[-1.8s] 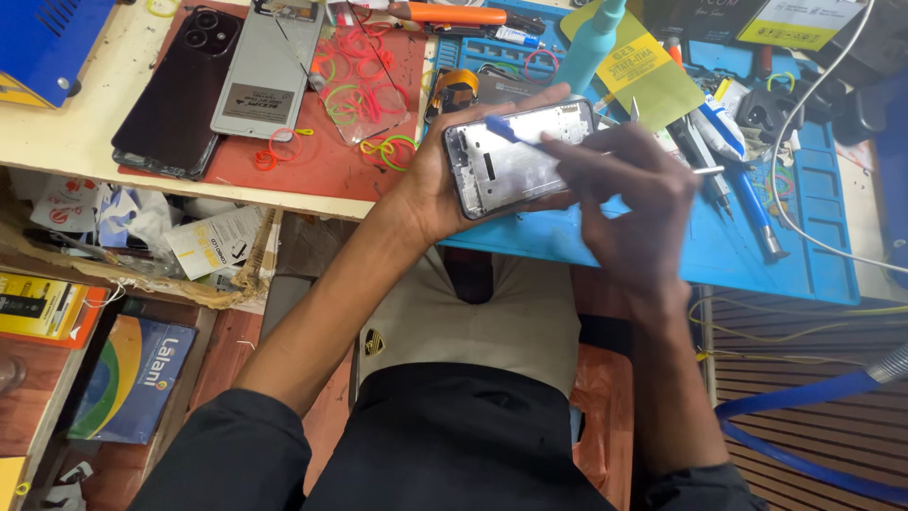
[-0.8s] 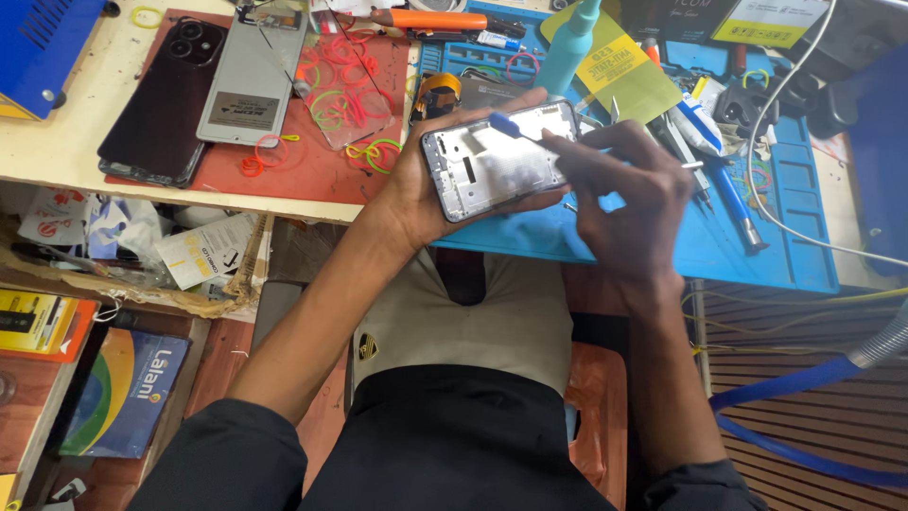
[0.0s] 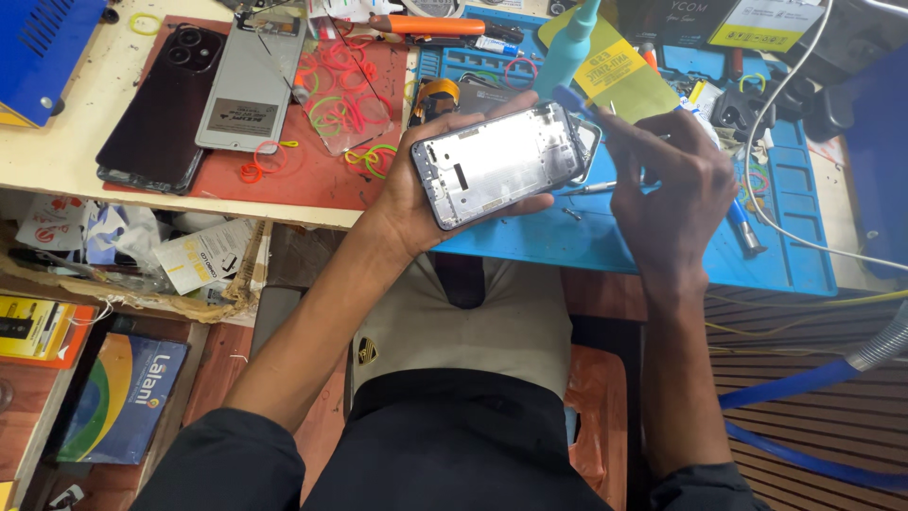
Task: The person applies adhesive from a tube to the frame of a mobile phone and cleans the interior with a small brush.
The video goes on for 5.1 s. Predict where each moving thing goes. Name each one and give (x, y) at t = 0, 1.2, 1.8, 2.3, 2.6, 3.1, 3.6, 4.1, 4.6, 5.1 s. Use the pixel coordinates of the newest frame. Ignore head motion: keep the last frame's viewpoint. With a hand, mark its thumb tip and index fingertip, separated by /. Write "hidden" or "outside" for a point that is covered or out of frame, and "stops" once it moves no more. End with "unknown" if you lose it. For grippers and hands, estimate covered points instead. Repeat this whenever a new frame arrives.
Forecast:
phone frame with silver interior: (495, 166) (491, 189) (489, 191) (486, 186) (488, 187) (485, 179) (496, 172) (493, 165) stops
small blue brush: (613, 136) (585, 134) (562, 143) (594, 156) (591, 149) (607, 118) (600, 99) (564, 107) (544, 137) (590, 108)
left hand: (468, 116)/(534, 95) (488, 98)/(548, 95) (480, 104)/(531, 84) (469, 99)/(524, 73) (469, 98)/(526, 74) (452, 84)/(528, 72) (454, 64)/(543, 57) (469, 66)/(535, 52) (461, 60)/(536, 46) (468, 66)/(548, 82)
right hand: (618, 137)/(604, 114) (591, 144)/(580, 106) (572, 152)/(553, 118) (596, 156)/(586, 128) (600, 161)/(587, 126) (603, 123)/(600, 92) (601, 111)/(602, 79) (568, 125)/(558, 85) (571, 163)/(527, 120) (600, 122)/(579, 77)

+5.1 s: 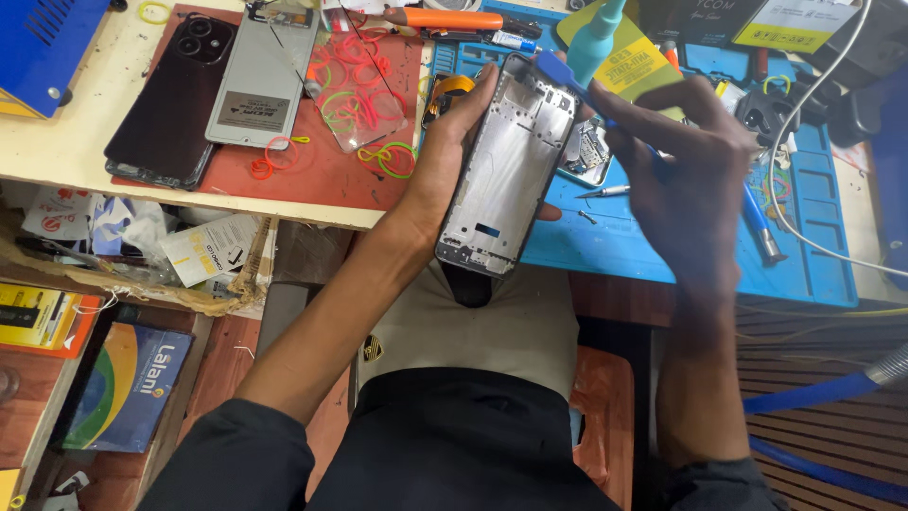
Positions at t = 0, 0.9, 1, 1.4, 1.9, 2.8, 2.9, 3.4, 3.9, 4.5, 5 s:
phone frame with silver interior: (506, 168) (479, 134) (476, 133) (469, 129) (480, 133) (476, 123) (473, 123) (456, 127) (437, 127) (416, 127) (421, 134)
small blue brush: (613, 116) (538, 249) (545, 220) (550, 250) (578, 129) (520, 222) (533, 225) (623, 180) (607, 202) stops
display panel with orange flex cable: (543, 133) (543, 133) (543, 133) (543, 133) (543, 133) (543, 133) (543, 133) (543, 133) (543, 133) (506, 103) (534, 81)
left hand: (485, 69)/(567, 85) (436, 36)/(519, 22) (431, 34)/(513, 20) (424, 33)/(502, 23) (440, 39)/(511, 40) (423, 27)/(506, 31) (424, 29)/(511, 36) (400, 29)/(482, 33) (398, 16)/(446, 26) (405, 21)/(440, 46) (405, 15)/(462, 66)
right hand: (621, 129)/(602, 84) (581, 261)/(517, 234) (575, 234)/(529, 209) (576, 256)/(534, 231) (588, 134)/(576, 101) (548, 240)/(518, 216) (565, 249)/(521, 216) (625, 187)/(615, 161) (588, 150)/(597, 101) (541, 160)/(576, 71) (567, 142)/(616, 22)

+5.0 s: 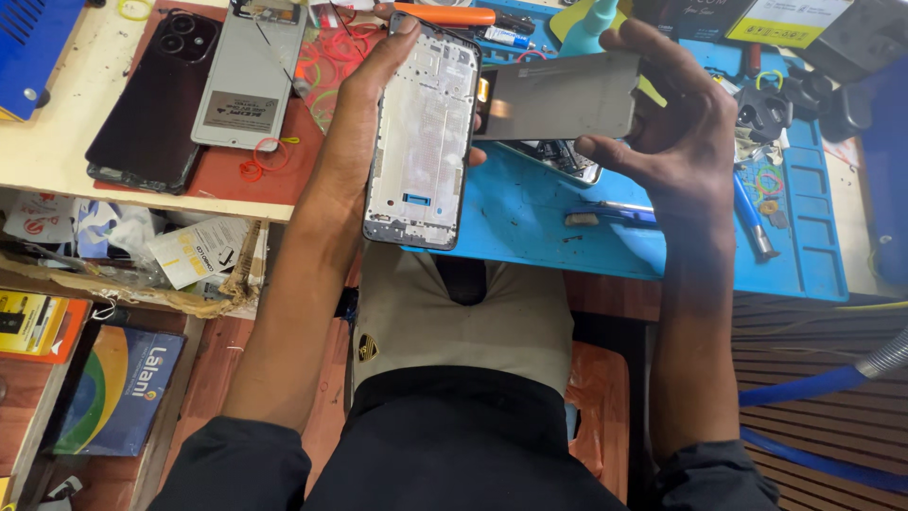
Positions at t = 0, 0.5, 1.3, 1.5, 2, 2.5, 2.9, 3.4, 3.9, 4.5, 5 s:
phone frame with silver interior: (423, 136) (415, 107) (495, 132) (475, 215) (480, 215) (466, 222) (475, 185) (456, 124) (490, 140) (525, 144) (522, 144)
display panel with orange flex cable: (553, 98) (617, 92) (608, 172) (607, 140) (547, 106) (538, 107) (496, 87) (552, 172) stops
blue and white B-7000 glue tube: (718, 129) (718, 129) (718, 129) (718, 129) (718, 129) (718, 129) (718, 129) (718, 129) (798, 87) (656, 117) (647, 117)
left hand: (407, 14)/(466, 66) outside/(451, 41) (508, 25)/(558, 70) (529, 76)/(565, 95) (504, 55)/(563, 85) (511, 51)/(568, 104) (484, 41)/(511, 41) (461, 38)/(475, 23) (506, 37)/(541, 27) (598, 110)/(567, 37) (592, 110)/(560, 39)
right hand: (574, 145)/(625, 21) (662, 134)/(715, 5) (682, 144)/(671, 31) (684, 127)/(668, 20) (561, 261)/(518, 155) (677, 91)/(668, 41) (628, 128)/(624, 129) (746, 125)/(760, 89) (775, 103)/(805, 60) (623, 120)/(650, 41) (620, 120)/(625, 71)

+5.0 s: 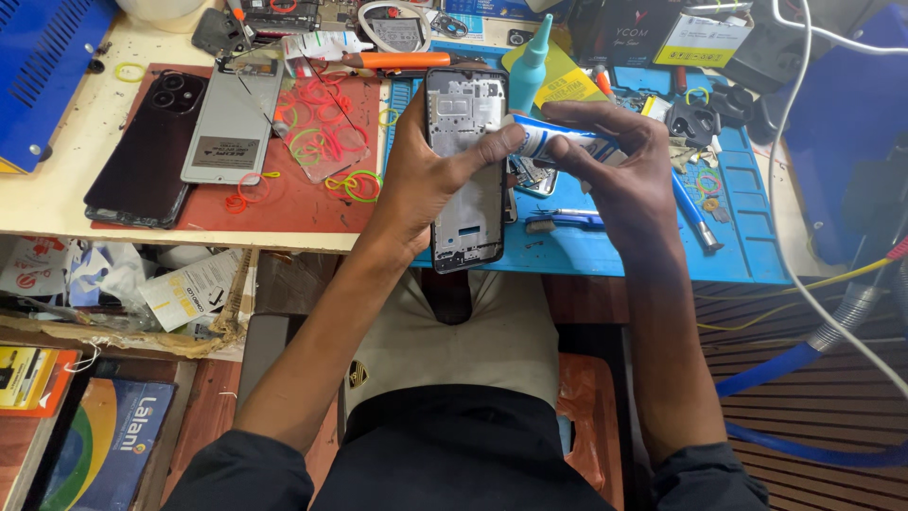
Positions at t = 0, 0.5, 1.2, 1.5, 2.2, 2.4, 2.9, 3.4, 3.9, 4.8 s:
phone frame with silver interior: (465, 173) (460, 168) (451, 161) (458, 160) (472, 160) stops
blue and white B-7000 glue tube: (560, 141) (548, 132) (570, 136) (535, 177) (473, 229) (470, 233) (469, 232) (470, 230) (475, 233) (478, 233)
left hand: (517, 139)/(488, 87) (493, 111)/(489, 93) (438, 80)/(493, 81) (454, 95)/(510, 109) (457, 92)/(506, 113) (458, 92)/(504, 109) (458, 87)/(510, 109) (452, 84)/(509, 109) (451, 89)/(505, 113) (447, 77)/(506, 101)
right hand: (547, 148)/(549, 109) (597, 122)/(554, 105) (592, 134)/(578, 85) (561, 149)/(546, 111) (502, 206)/(495, 172) (498, 210)/(490, 172) stops

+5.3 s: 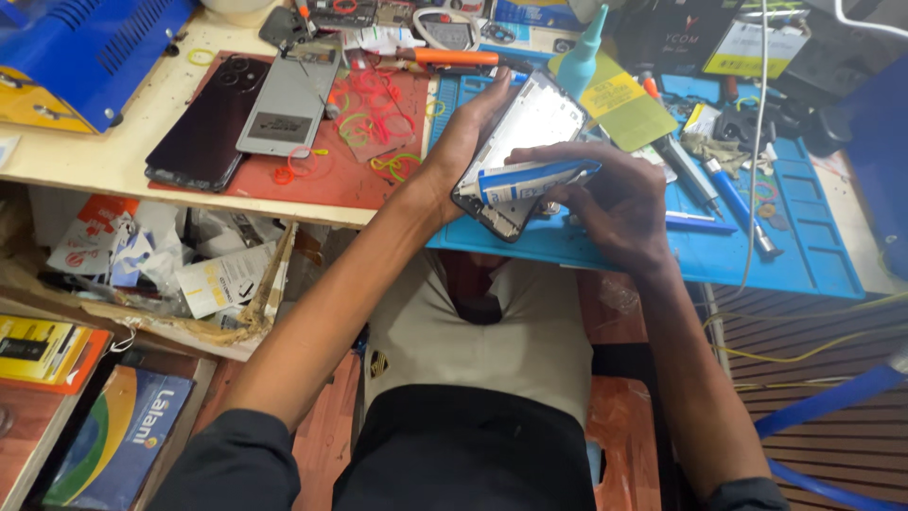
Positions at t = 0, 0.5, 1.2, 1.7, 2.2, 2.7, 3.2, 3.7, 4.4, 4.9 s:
phone frame with silver interior: (519, 153) (518, 158) (521, 170) stops
blue and white B-7000 glue tube: (532, 180) (548, 168) (543, 181) (537, 196) (537, 196) (533, 202) stops
left hand: (501, 65)/(556, 95) (517, 53)/(565, 84) (531, 56)/(585, 107) (524, 59)/(585, 101) (515, 58)/(578, 107) (504, 59)/(568, 100) (501, 59)/(567, 99) (503, 57)/(572, 100) (500, 57)/(566, 100) (500, 53)/(564, 100)
right hand: (547, 190)/(537, 149) (564, 173)/(556, 130) (561, 183)/(552, 155) (553, 193)/(545, 168) (552, 195)/(545, 170) (545, 202)/(537, 172) stops

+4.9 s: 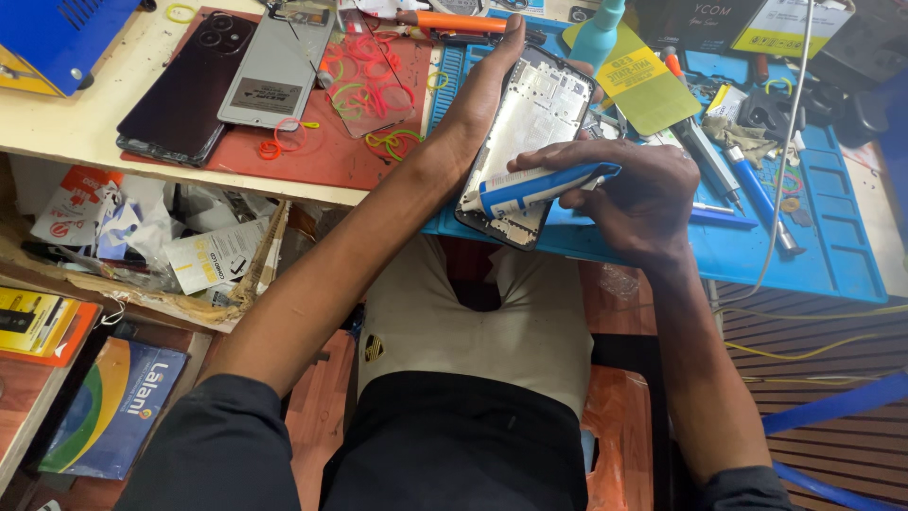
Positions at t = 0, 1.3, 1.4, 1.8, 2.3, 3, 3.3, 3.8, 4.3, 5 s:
blue and white B-7000 glue tube: (542, 187) (546, 181) (547, 181) (549, 176) (552, 174) (553, 171) (554, 172) (558, 166) (560, 161) (561, 153)
right hand: (559, 184)/(549, 156) (566, 182)/(555, 154) (567, 182)/(556, 154) (568, 173)/(559, 150) (570, 173)/(561, 147) (572, 168)/(559, 141) (573, 168)/(561, 142) (572, 167)/(566, 136) (576, 163)/(568, 132) (582, 152)/(577, 118)

